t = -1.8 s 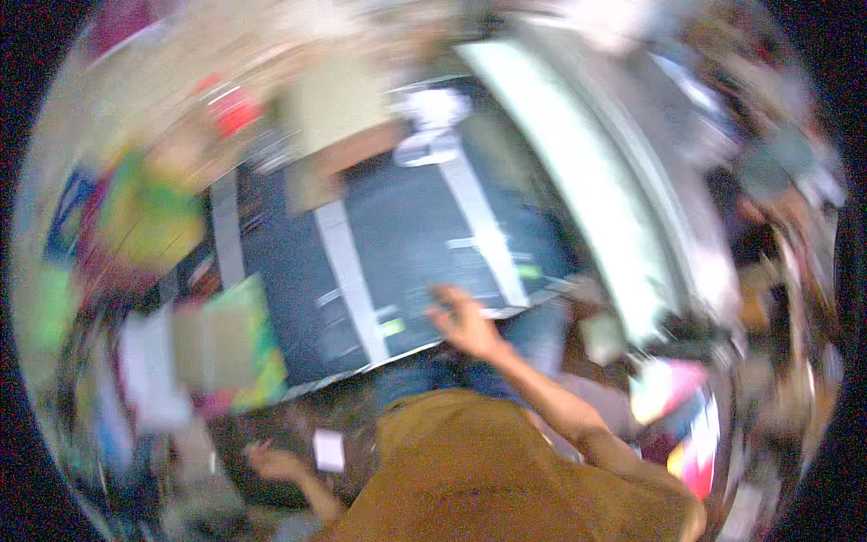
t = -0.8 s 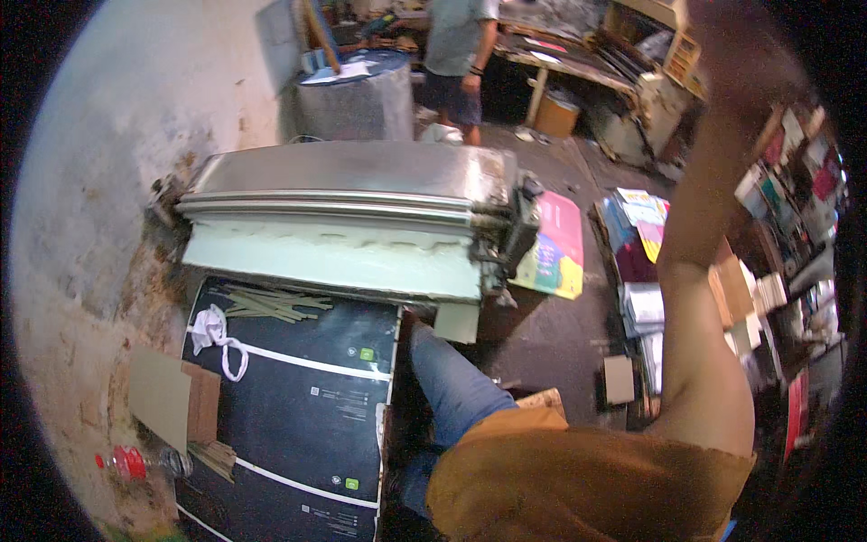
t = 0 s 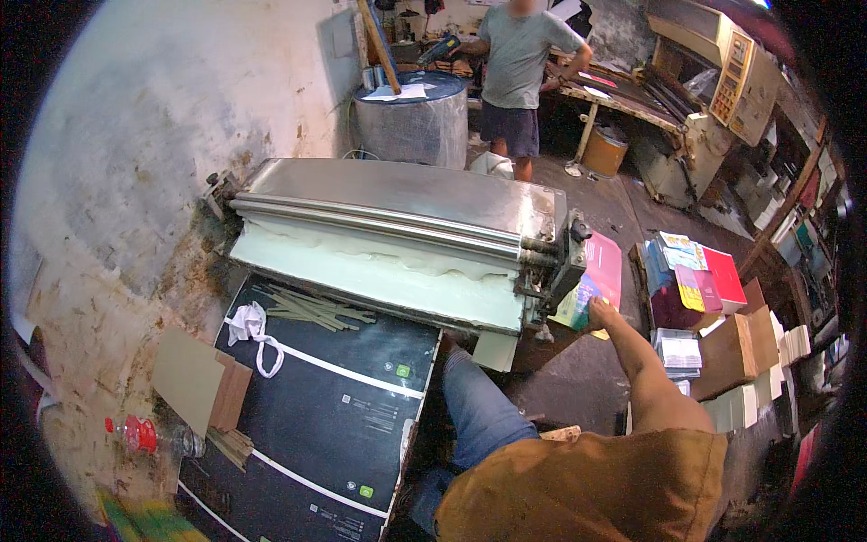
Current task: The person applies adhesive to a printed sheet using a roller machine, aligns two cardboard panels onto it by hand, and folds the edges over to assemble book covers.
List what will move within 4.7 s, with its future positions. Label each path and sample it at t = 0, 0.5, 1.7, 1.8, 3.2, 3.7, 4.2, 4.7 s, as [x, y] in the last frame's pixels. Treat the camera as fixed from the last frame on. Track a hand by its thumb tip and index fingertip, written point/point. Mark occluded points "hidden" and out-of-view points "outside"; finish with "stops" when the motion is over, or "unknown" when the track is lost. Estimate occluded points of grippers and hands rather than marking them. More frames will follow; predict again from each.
colourful printed cover sheet with white back: [592, 282] [586, 296] [596, 289] [596, 289] [417, 178] [407, 180] [378, 229] [297, 370]
right hand: [584, 321]/[588, 302] [581, 324]/[581, 320] [455, 114]/[452, 107] [451, 116]/[449, 110] [403, 182]/[385, 162] [404, 188]/[381, 176] [313, 217]/[281, 222] [221, 271]/[214, 270]

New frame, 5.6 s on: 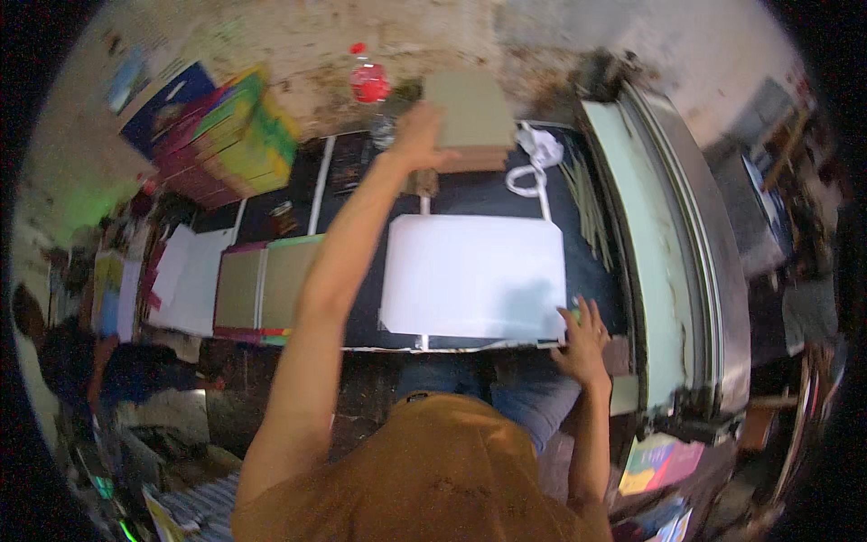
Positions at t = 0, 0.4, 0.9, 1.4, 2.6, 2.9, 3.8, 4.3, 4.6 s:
grey cardboard panel: [467, 108] [509, 149] [479, 231] [448, 269] stops
left hand: [454, 144]/[446, 117] [475, 151]/[480, 143] [435, 261]/[435, 248] [414, 284]/[407, 276] [406, 288]/[396, 279] [404, 288]/[397, 279] [463, 285]/[458, 258] stops
right hand: [560, 351]/[565, 313] [590, 271]/[623, 232] [506, 264]/[516, 260] [477, 288]/[494, 276] [471, 292]/[487, 272] [470, 292]/[487, 273] [527, 322]/[543, 289] stops

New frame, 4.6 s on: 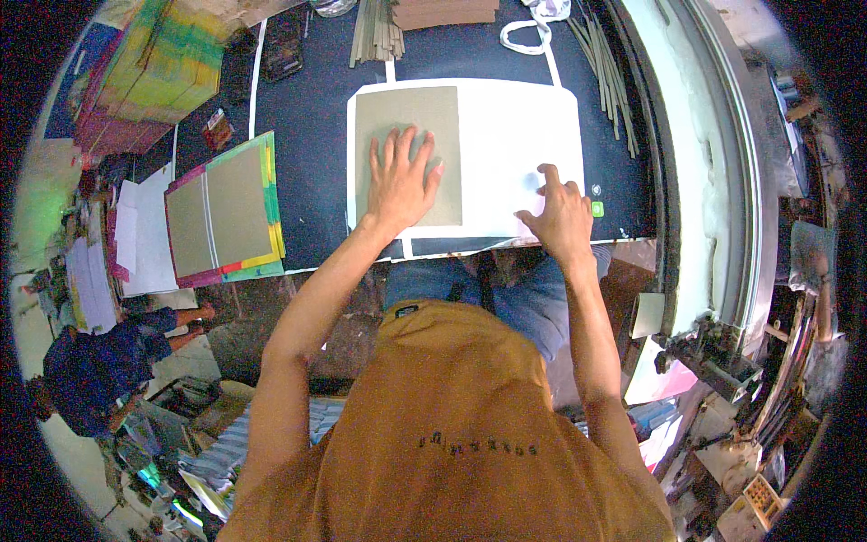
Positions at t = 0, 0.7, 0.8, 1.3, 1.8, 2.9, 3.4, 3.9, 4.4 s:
thin cardboard spine strip: hidden hidden hidden hidden hidden [451, 197] [551, 152] [470, 160] [471, 158]
left hand: [438, 169]/[428, 136] [287, 114]/[301, 101] [241, 122]/[251, 110] [453, 174]/[429, 127] [454, 179]/[428, 132] [391, 143]/[394, 95] [442, 160]/[433, 126] [474, 162]/[470, 121] [475, 170]/[470, 121]
right hand: [525, 213]/[542, 170] [528, 210]/[540, 169] [527, 210]/[537, 168] [525, 210]/[538, 164] [525, 213]/[538, 167] [509, 251]/[513, 217] [536, 221]/[529, 214] [477, 199]/[472, 207] [470, 210]/[468, 205]

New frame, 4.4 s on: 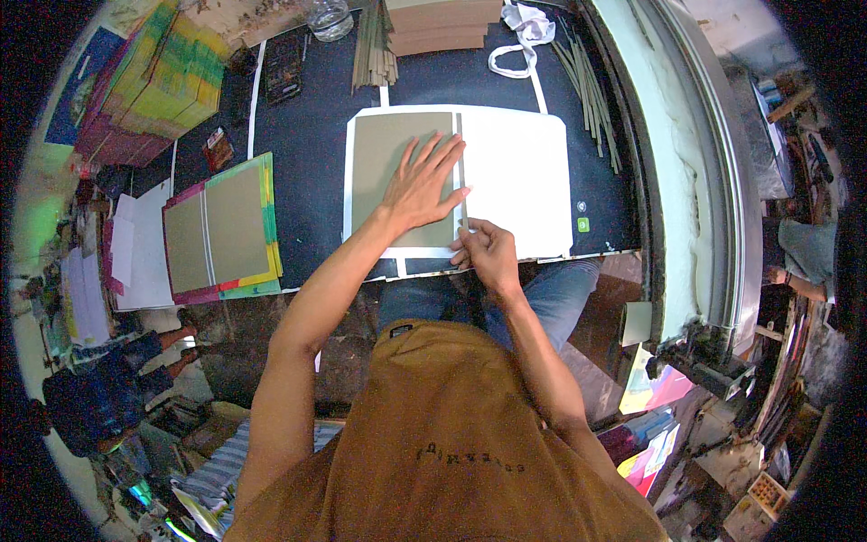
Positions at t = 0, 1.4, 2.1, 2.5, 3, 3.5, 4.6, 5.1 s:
right hand: [462, 230]/[460, 226] [458, 277]/[461, 260] [478, 276]/[480, 258] [508, 271]/[512, 254] [514, 271]/[518, 255] [519, 270]/[521, 256] [514, 270]/[516, 256] [547, 270]/[555, 254]

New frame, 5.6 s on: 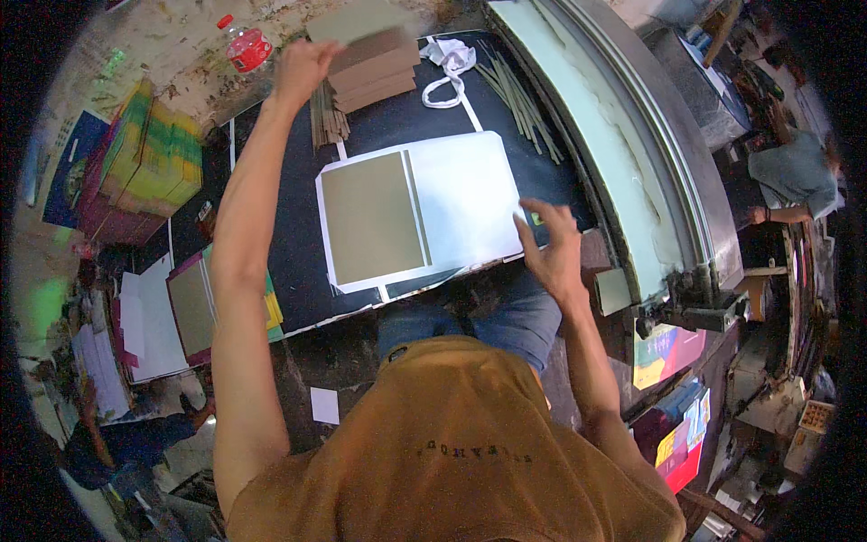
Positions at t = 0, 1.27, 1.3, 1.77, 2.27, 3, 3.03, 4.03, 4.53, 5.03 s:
grey cardboard panel: [360, 27] [533, 225] [534, 223] [532, 231] [510, 226] [511, 202] [508, 197] [483, 210] stops
left hand: [334, 56]/[332, 52] [430, 218]/[407, 162] [431, 222]/[408, 165] [429, 251]/[408, 185] [411, 265]/[392, 199] [438, 222]/[423, 185] [442, 223]/[426, 184] [448, 237]/[437, 196] stops
right hand: [518, 222]/[526, 200] [572, 236]/[570, 243] [574, 236]/[572, 241] [572, 241]/[566, 244] [530, 242]/[521, 249] [546, 197]/[557, 190] [545, 198]/[555, 191] [519, 208]/[535, 202] [516, 207]/[536, 195] [451, 203]/[480, 170]

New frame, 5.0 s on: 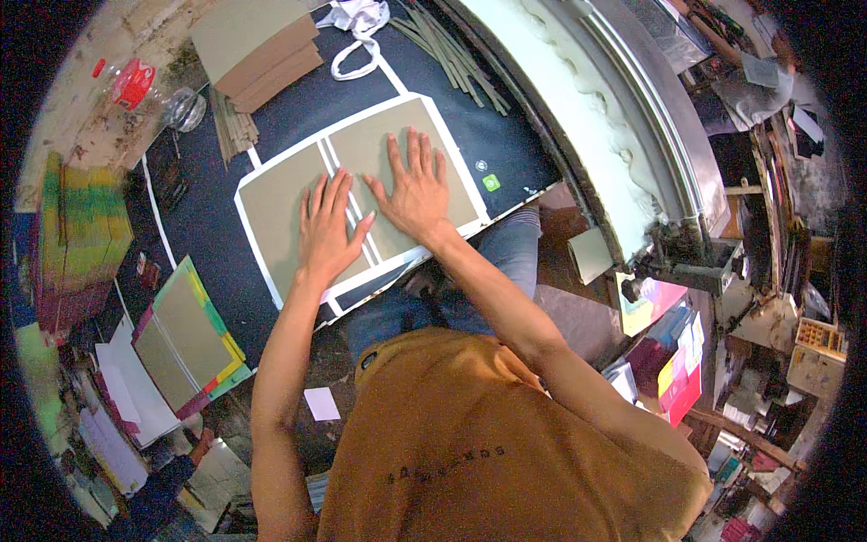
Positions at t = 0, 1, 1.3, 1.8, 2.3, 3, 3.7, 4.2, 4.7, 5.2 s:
left hand: [369, 217]/[347, 176] [330, 216]/[308, 186] [333, 219]/[310, 189] [331, 217]/[308, 186] [312, 170]/[299, 147] [315, 169]/[307, 150] [294, 194]/[277, 176] [315, 194]/[277, 164] [305, 184]/[267, 165] [303, 198]/[266, 173]
right hand: [370, 179]/[394, 134] [365, 186]/[365, 145] [364, 183]/[362, 146] [363, 182]/[362, 143] [355, 149]/[358, 115] [382, 140]/[392, 113] [337, 166]/[346, 122] [368, 144]/[392, 97] [375, 146]/[388, 111] [370, 145]/[397, 102]

